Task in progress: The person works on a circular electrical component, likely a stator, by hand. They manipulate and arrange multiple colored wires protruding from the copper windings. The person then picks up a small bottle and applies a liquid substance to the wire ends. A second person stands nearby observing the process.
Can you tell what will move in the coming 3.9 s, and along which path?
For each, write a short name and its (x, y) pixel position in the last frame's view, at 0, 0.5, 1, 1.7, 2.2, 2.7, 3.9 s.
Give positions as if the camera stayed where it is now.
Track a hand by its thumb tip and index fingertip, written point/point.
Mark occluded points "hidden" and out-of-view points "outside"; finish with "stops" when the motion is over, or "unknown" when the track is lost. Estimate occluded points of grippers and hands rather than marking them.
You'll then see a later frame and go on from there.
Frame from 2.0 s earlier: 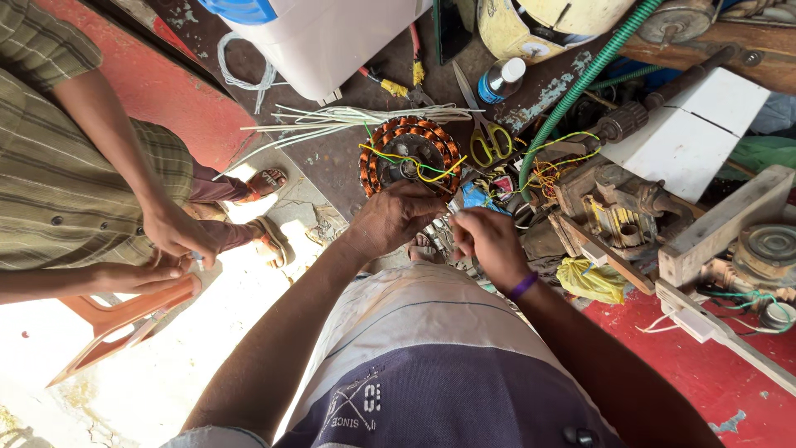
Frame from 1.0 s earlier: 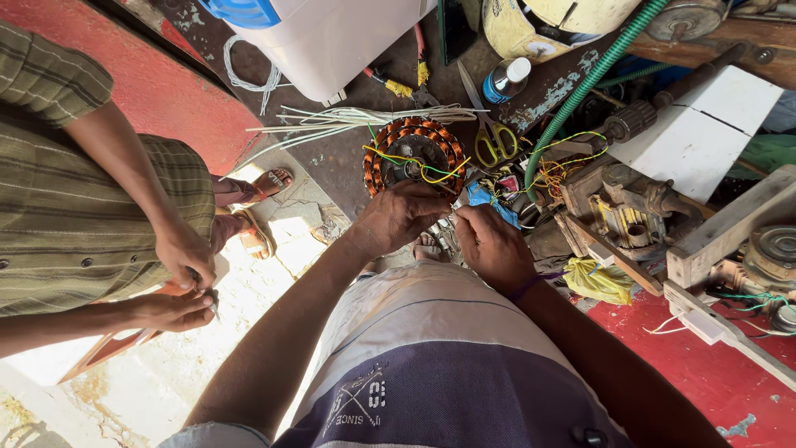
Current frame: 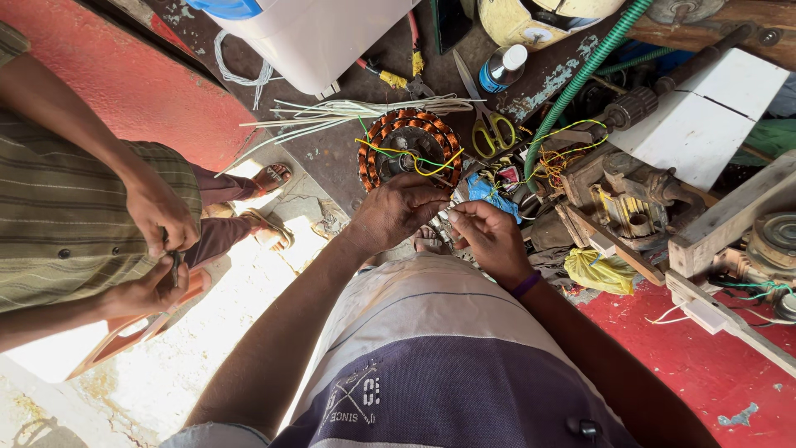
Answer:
right hand: (454, 217)/(450, 216) (458, 207)/(458, 197) (451, 209)/(453, 200) (456, 205)/(456, 203) (458, 208)/(456, 207) (453, 212)/(452, 210) (473, 135)/(480, 99)

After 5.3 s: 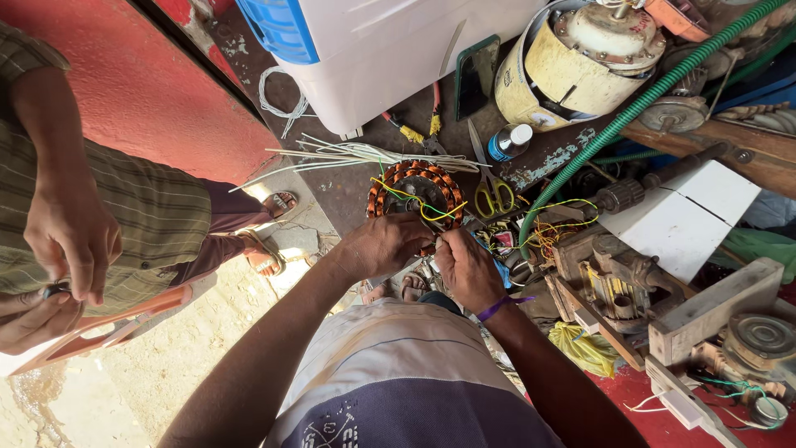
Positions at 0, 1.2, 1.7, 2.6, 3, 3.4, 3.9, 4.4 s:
left hand: (424, 249)/(429, 237) (423, 253)/(432, 241) (425, 254)/(433, 245) (427, 254)/(433, 245) (427, 255)/(434, 244) (425, 256)/(434, 243) (426, 255)/(432, 244) (416, 260)/(427, 220)
right hand: (438, 246)/(446, 240) (436, 256)/(442, 248) (441, 248)/(448, 255) (438, 257)/(446, 250) (440, 251)/(448, 248) (438, 250)/(449, 254) (435, 257)/(440, 246) (424, 260)/(429, 250)

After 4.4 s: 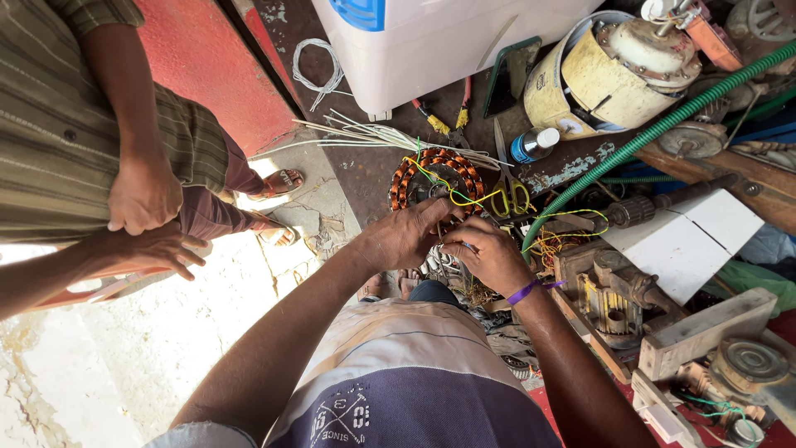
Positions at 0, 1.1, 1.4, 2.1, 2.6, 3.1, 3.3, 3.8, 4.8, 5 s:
copper-wound stator with colored lead wires: (437, 189) (424, 180) (426, 178) (416, 174) stops
left hand: (438, 248)/(455, 210) (415, 208)/(413, 166) (430, 196)/(420, 171) (432, 224)/(430, 209) (439, 223)/(439, 213) (441, 225)/(441, 215) (442, 226)/(441, 217) (442, 225)/(442, 218) (428, 196)/(415, 169) (429, 195)/(411, 165)
right hand: (444, 250)/(450, 240) (423, 204)/(445, 208) (435, 196)/(453, 200) (446, 189)/(451, 195) (446, 190)/(444, 195) (444, 193)/(447, 200) (442, 193)/(449, 201) (449, 191)/(448, 198) (432, 189)/(440, 192) (432, 190)/(446, 197)

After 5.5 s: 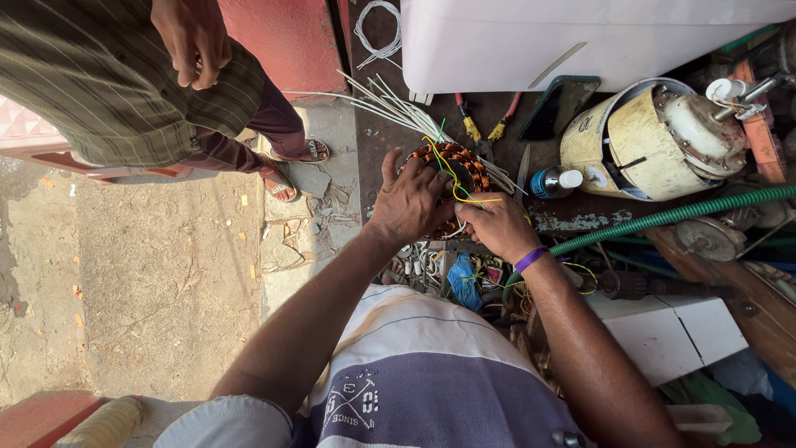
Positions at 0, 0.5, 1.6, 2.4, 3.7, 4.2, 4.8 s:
copper-wound stator with colored lead wires: (444, 187) (450, 183) (468, 199) (466, 198) (486, 199) stops
left hand: (453, 210)/(444, 174) (436, 207)/(434, 186) (461, 205)/(478, 187) (471, 205)/(486, 186) (483, 192)/(496, 179) (484, 182)/(491, 174) (482, 187)/(485, 172)
right hand: (458, 206)/(459, 219) (460, 215)/(469, 203) (461, 232)/(468, 227) (457, 222)/(462, 220) (460, 215)/(471, 209) (461, 209)/(467, 210) (516, 243)/(519, 235)

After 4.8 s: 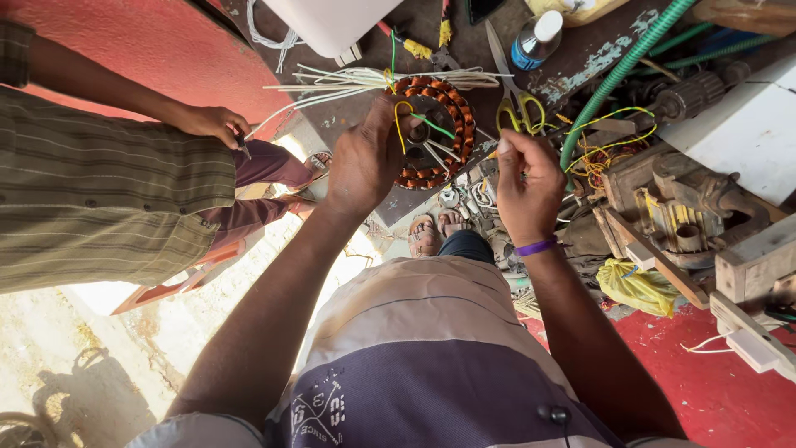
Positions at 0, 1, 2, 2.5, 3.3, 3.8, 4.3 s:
copper-wound stator with colored lead wires: (420, 132) (407, 140) (387, 143) (400, 132) (405, 124) (404, 123) (416, 121)
left hand: (408, 123)/(400, 107) (413, 135)/(398, 108) (395, 124)/(367, 78) (399, 128)/(372, 91) (399, 122)/(393, 112) (394, 122)/(389, 113) (397, 113)/(392, 104)
right hand: (495, 146)/(495, 135) (439, 182)/(449, 172) (426, 188)/(431, 174) (411, 160)/(423, 155) (412, 150)/(422, 148) (412, 148)/(420, 143) (413, 145)/(425, 136)

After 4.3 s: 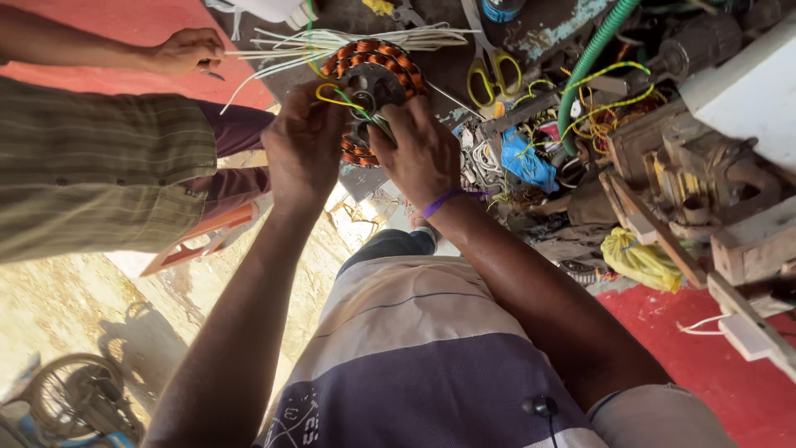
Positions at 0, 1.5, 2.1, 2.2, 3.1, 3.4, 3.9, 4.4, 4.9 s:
copper-wound stator with colored lead wires: (372, 102) (389, 92) (366, 111) (345, 114) (363, 115) (363, 116) (364, 114) (355, 114) (350, 120)
left hand: (344, 99)/(339, 86) (351, 60)/(342, 67) (351, 109)/(348, 88) (336, 120)/(323, 88) (392, 167)/(384, 165) (391, 172)/(383, 161) (391, 176)/(387, 163) (389, 183)/(384, 165) (382, 177)/(371, 168)
right hand: (374, 128)/(386, 117) (392, 113)/(399, 108) (392, 148)/(404, 118) (422, 156)/(418, 127) (414, 146)/(419, 137) (422, 144)/(420, 134) (419, 168)/(406, 153) (375, 152)/(376, 140) (383, 141)/(380, 132)

